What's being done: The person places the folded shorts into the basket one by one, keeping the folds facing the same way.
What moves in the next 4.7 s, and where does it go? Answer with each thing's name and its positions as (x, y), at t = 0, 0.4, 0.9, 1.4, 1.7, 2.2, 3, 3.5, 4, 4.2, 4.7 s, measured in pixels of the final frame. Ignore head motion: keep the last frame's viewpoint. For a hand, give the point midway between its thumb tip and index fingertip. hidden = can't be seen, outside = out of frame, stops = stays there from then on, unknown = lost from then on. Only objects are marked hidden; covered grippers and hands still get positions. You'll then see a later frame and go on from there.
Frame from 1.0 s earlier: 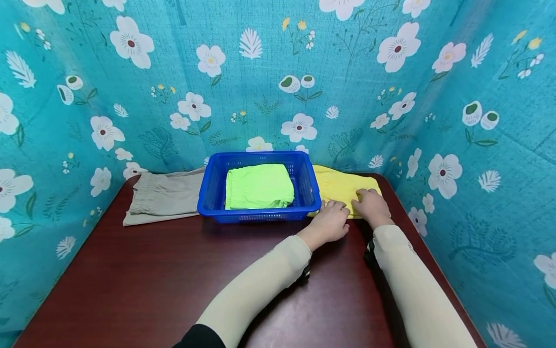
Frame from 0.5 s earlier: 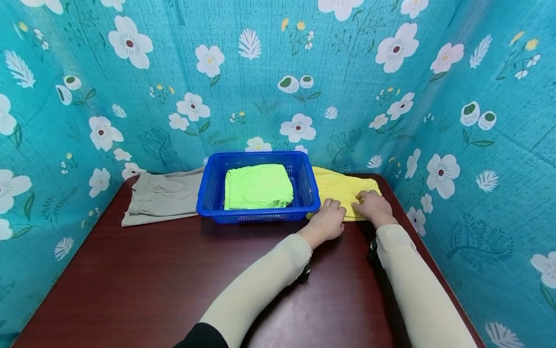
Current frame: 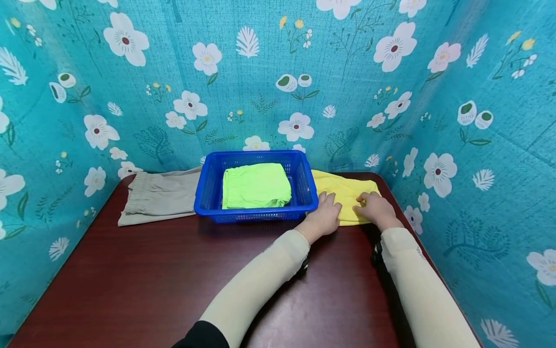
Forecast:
folded yellow shorts: (343, 198) (344, 201) (346, 203) (347, 208) (348, 212) (349, 218) (351, 227) (351, 233) (351, 239) (351, 242) (348, 245)
left hand: (344, 214) (343, 221) (343, 225) (347, 232) (350, 240) (353, 248) (356, 254) (354, 261) (357, 268) (357, 272) (356, 276)
right hand: (361, 205) (363, 207) (364, 211) (369, 216) (370, 220) (372, 225) (375, 233) (377, 238) (378, 242) (378, 243) (375, 246)

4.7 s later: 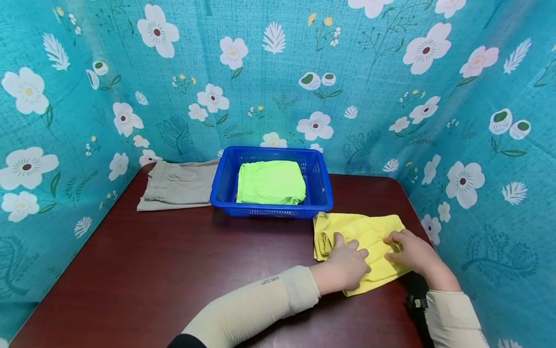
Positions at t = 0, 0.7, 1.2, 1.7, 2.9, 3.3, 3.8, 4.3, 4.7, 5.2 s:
folded yellow shorts: (362, 248) (355, 252) (347, 253) (342, 253) (326, 254) (320, 253) (311, 252) (304, 253) (299, 252) (292, 252)
left hand: (369, 281) (360, 284) (350, 284) (343, 284) (320, 282) (311, 279) (300, 277) (292, 277) (285, 277) (277, 276)
right hand: (390, 252) (382, 254) (375, 256) (370, 257) (352, 261) (345, 262) (336, 262) (328, 262) (321, 263) (313, 264)

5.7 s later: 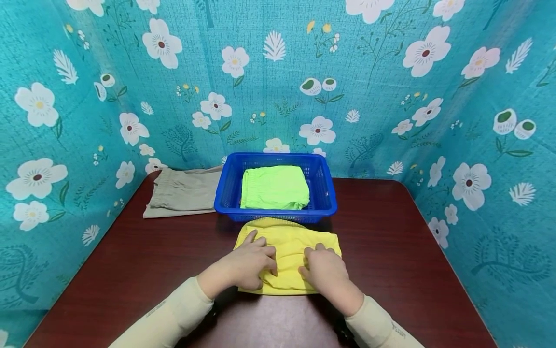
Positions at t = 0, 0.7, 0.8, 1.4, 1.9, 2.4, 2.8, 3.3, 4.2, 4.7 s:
left hand: (272, 280) (267, 279) (268, 279) (270, 275) (270, 267) (265, 250) (258, 239) (251, 233) (250, 238) (251, 245)
right hand: (309, 269) (306, 268) (307, 268) (309, 266) (308, 264) (313, 258) (321, 253) (326, 248) (332, 253) (328, 252)

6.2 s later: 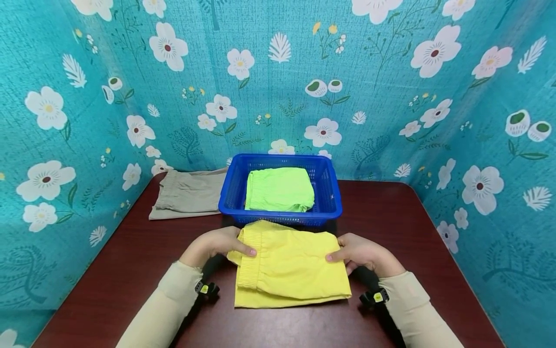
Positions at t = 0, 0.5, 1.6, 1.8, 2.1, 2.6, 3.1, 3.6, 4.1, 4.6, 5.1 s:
folded yellow shorts: (290, 264) (291, 265) (291, 260) (292, 258) (291, 256) (291, 249) (291, 237) (291, 228) (287, 211) (285, 200) (283, 187)
left hand: (258, 249) (256, 249) (253, 242) (253, 239) (252, 236) (251, 231) (251, 220) (253, 212) (250, 197) (249, 185) (248, 171)
right hand: (331, 257) (333, 255) (336, 249) (337, 247) (337, 244) (337, 238) (338, 227) (337, 215) (332, 202) (329, 191) (327, 180)

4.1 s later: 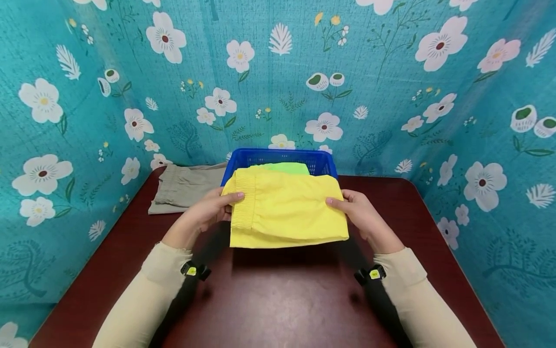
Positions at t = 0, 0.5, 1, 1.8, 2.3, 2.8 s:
folded yellow shorts: (287, 207) (285, 196) (283, 183) stops
left hand: (250, 193) (249, 181) (248, 167) (244, 157) (247, 158) (249, 164)
right hand: (332, 198) (330, 187) (328, 176) (326, 170) (325, 171) (322, 173)

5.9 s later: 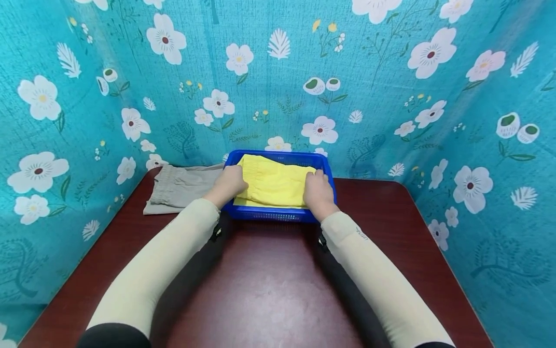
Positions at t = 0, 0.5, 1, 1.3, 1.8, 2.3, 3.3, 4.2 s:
left hand: (246, 182) (251, 187) (252, 190) (242, 189) (226, 195) (214, 201) (193, 191) (188, 189)
right hand: (314, 182) (309, 187) (307, 189) (307, 191) (307, 195) (297, 198) (266, 215) (250, 228)

